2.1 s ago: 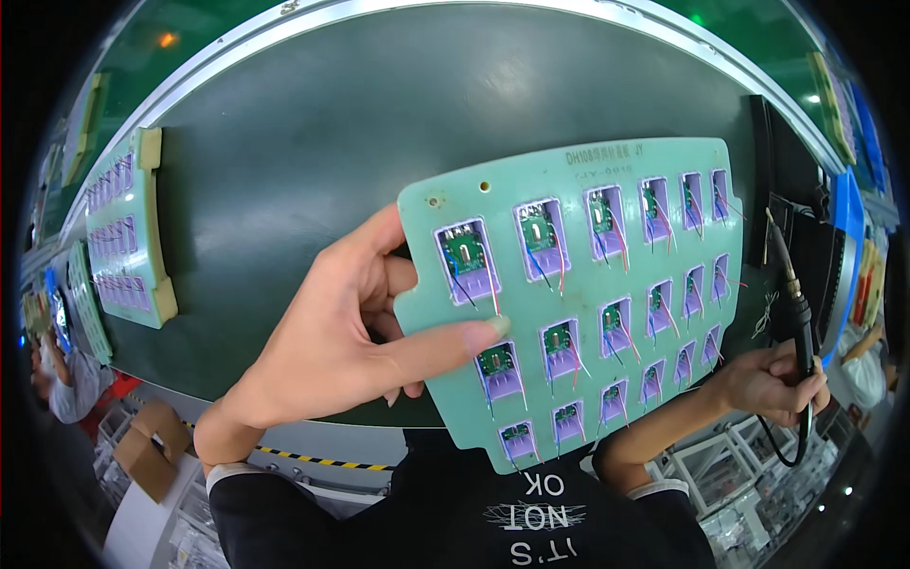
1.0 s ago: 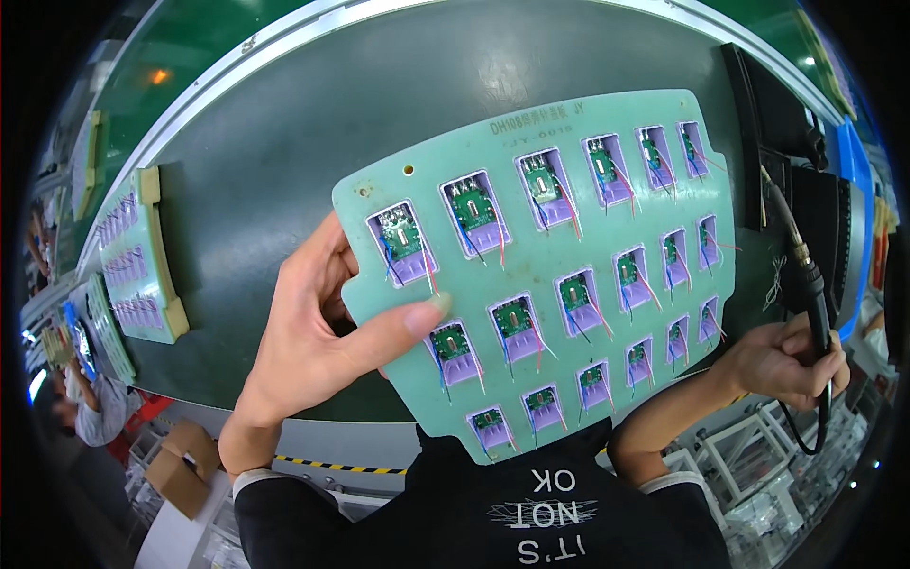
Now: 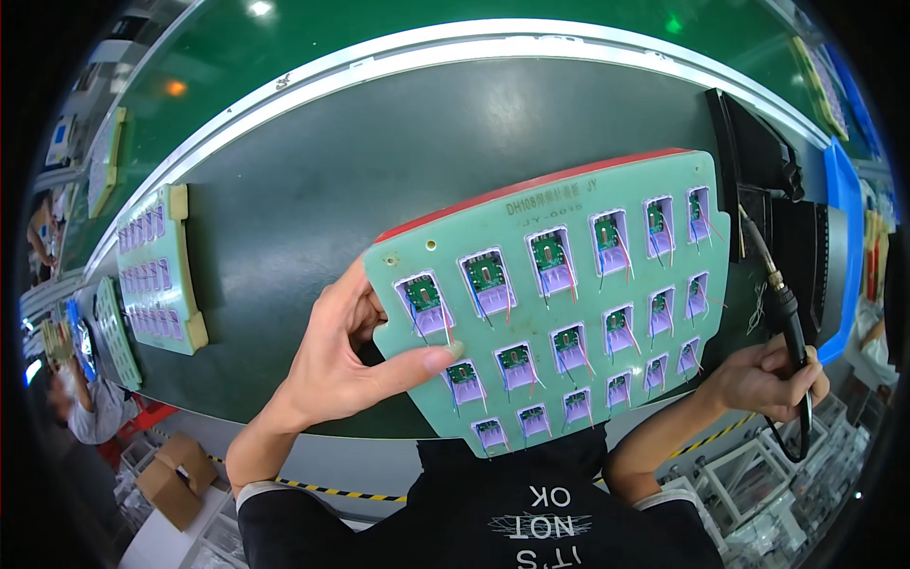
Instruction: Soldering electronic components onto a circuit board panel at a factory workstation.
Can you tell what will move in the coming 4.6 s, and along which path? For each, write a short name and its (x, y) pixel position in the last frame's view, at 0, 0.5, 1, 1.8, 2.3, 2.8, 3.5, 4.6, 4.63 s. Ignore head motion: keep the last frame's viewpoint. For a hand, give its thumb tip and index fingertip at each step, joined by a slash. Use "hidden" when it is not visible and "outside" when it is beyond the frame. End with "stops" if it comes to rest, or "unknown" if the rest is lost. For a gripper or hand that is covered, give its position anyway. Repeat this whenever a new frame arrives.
black soldering iron: (786, 310) (776, 318) (789, 335) (787, 331) (779, 326) (781, 322) (787, 294) (768, 296) (773, 302)
green cover plate with windows: (562, 306) (558, 301) (486, 111) outside outside hidden (117, 328) stops
yellow and red tray of purple modules: (562, 296) (554, 290) (511, 136) outside outside stops
green-covered yellow jig of circuit boards: (158, 270) (158, 270) (158, 270) (158, 270) (158, 270) (158, 270) (158, 270) (176, 264) (185, 262)
left hand: (448, 359)/(436, 246) (433, 353)/(422, 252) (365, 162)/(389, 125) outside outside unknown
right hand: (818, 369)/(797, 366) (805, 364)/(792, 361) (802, 370)/(790, 363) (798, 347)/(786, 347) (793, 343)/(782, 345) (794, 334)/(782, 338) (814, 327)/(801, 320) (800, 328)/(786, 328) (803, 333)/(788, 334)

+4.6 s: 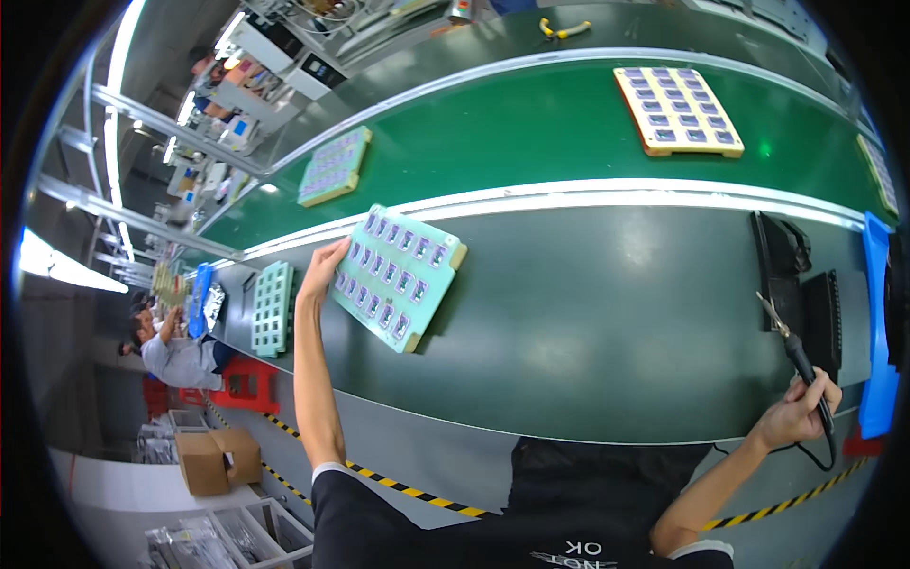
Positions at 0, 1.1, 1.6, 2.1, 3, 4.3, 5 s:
green-covered yellow jig of circuit boards: (397, 276) (595, 313) (598, 337) (606, 344) (615, 356) (612, 356) (609, 343)
left hand: (347, 244)/(356, 240) (510, 233)/(528, 237) (525, 280)/(546, 271) (533, 286)/(554, 275) (528, 334)/(547, 284) stops

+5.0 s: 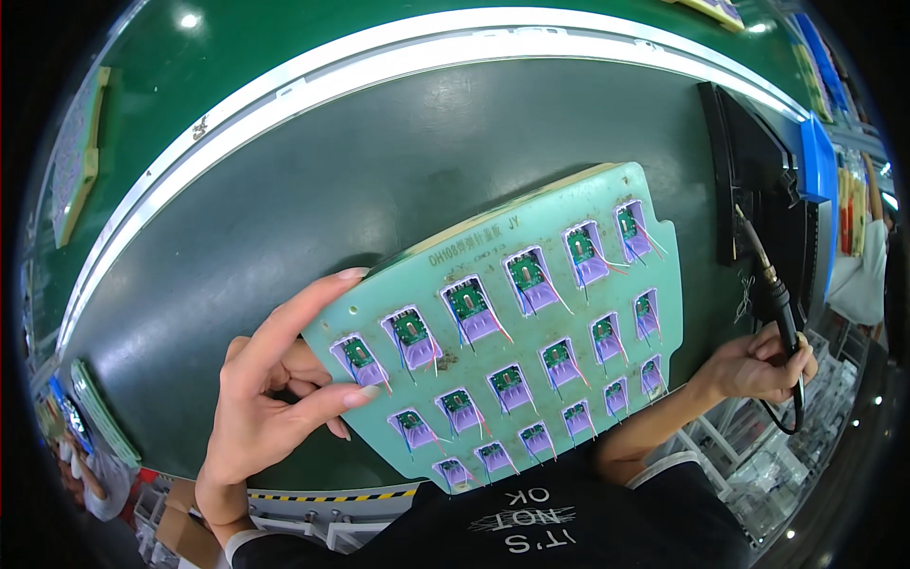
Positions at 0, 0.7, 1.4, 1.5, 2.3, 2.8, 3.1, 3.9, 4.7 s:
black soldering iron: (781, 302) (774, 304) (769, 308) (769, 309) (769, 313) (771, 310) (772, 307) (777, 301) (688, 437)
green-covered yellow jig of circuit boards: (505, 341) (521, 335) (514, 326) (513, 326) (506, 317) (512, 316) (515, 317) (524, 348) (522, 324)
left hand: (364, 389)/(343, 271) (360, 379)/(347, 267) (346, 378)/(320, 262) (345, 376)/(319, 261) (341, 366)/(312, 250) (350, 361)/(323, 244) (354, 358)/(329, 242) (372, 375)/(354, 242) (372, 367)/(329, 248)
right hand: (811, 355)/(793, 345) (803, 355)/(790, 351) (801, 354)/(787, 352) (799, 358)/(787, 353) (800, 361)/(786, 357) (801, 358)/(790, 348) (803, 356)/(790, 344) (808, 352)/(793, 339) (724, 513)/(740, 473)

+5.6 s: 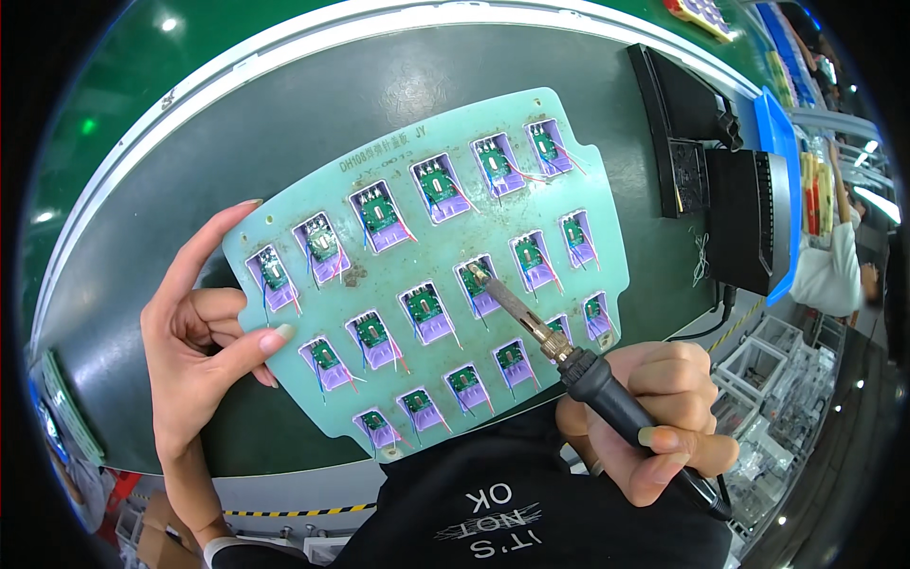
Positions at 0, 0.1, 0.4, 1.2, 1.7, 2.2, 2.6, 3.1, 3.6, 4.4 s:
black soldering iron: (597, 387) (598, 388) (599, 389) (570, 428) (545, 410) (574, 416) (739, 313) (742, 281) (731, 275) (569, 463)
green-covered yellow jig of circuit boards: (434, 277) (434, 278) (435, 280) (438, 284) (438, 286) (441, 284) (440, 279) (437, 277) (439, 285) (458, 312)
right hand: (666, 482)/(677, 427) (666, 477)/(675, 429) (669, 469)/(675, 433) (639, 526)/(662, 468) (612, 494)/(624, 454) (644, 512)/(656, 462) (777, 390)/(756, 378) (780, 335)/(763, 328) (780, 326)/(761, 317) (633, 546)/(650, 504)

